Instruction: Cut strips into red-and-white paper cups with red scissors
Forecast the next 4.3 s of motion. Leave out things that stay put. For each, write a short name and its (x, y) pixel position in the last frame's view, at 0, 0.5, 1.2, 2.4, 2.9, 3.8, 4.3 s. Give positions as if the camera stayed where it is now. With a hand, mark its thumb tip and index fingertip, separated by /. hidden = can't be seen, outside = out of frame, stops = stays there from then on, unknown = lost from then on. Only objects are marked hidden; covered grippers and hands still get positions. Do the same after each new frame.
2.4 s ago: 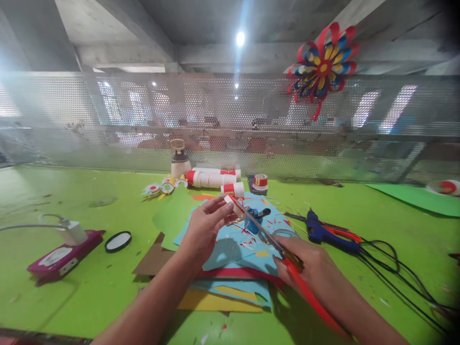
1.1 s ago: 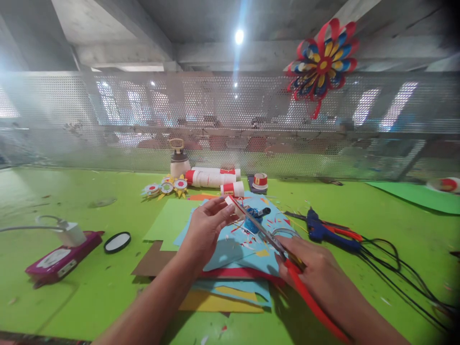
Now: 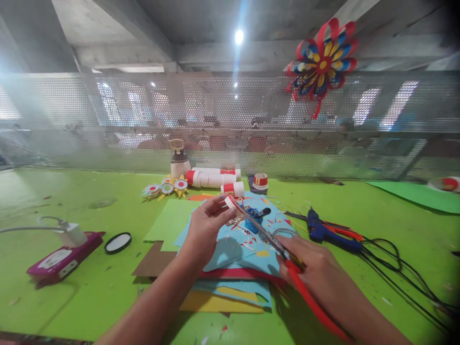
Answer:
red-handled scissors: (286, 258) (286, 257) (285, 256) (270, 257) (280, 262) stops
cut-down red-and-white paper cup: (231, 203) (231, 204) (231, 203) (205, 192) (214, 197) (243, 217) (253, 225)
left hand: (238, 208)/(233, 196) (239, 209)/(232, 196) (241, 209)/(233, 196) (198, 188)/(202, 187) (206, 191)/(213, 189) (251, 232)/(248, 202) (262, 240)/(259, 214)
right hand: (283, 261)/(270, 245) (284, 261)/(271, 239) (285, 258)/(272, 241) (276, 264)/(265, 250) (287, 268)/(274, 255) (282, 226)/(277, 231) (269, 226)/(265, 234)

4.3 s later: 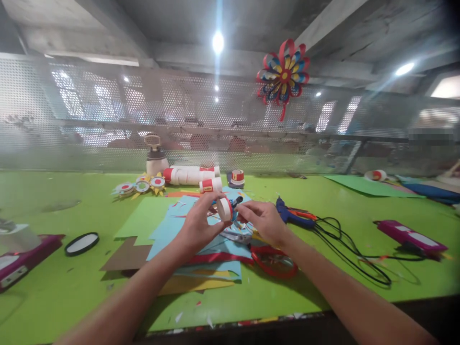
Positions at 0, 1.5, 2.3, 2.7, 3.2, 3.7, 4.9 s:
cut-down red-and-white paper cup: (224, 209) (235, 219) (214, 199) (209, 196) (207, 193) (204, 193) (209, 195)
left hand: (232, 221)/(229, 199) (233, 222)/(239, 206) (214, 200)/(210, 195) (210, 195)/(204, 192) (211, 195)/(203, 189) (210, 193)/(203, 192) (208, 194)/(207, 188)
right hand: (238, 208)/(236, 217) (236, 238)/(227, 207) (245, 207)/(239, 209) (244, 219)/(236, 217) (241, 224)/(232, 224) (236, 229)/(230, 231) (238, 225)/(231, 227)

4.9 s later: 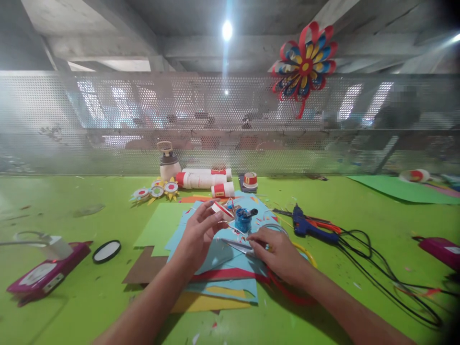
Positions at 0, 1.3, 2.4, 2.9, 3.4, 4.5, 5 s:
red-handled scissors: (266, 261) (267, 258) (268, 242) (267, 245) (269, 244) (272, 245) (273, 246)
cut-down red-and-white paper cup: (222, 212) (213, 207) (219, 209) stops
left hand: (222, 212)/(220, 203) (205, 202)/(215, 202) (212, 205)/(219, 201) (220, 208)/(227, 201) (220, 207)/(225, 203) (224, 208)/(226, 199) (224, 208)/(225, 198)
right hand: (253, 242)/(246, 242) (298, 274)/(272, 253) (258, 255)/(257, 230) (257, 258)/(255, 227) (258, 257)/(257, 228) (263, 258)/(261, 231) (263, 257)/(262, 231)

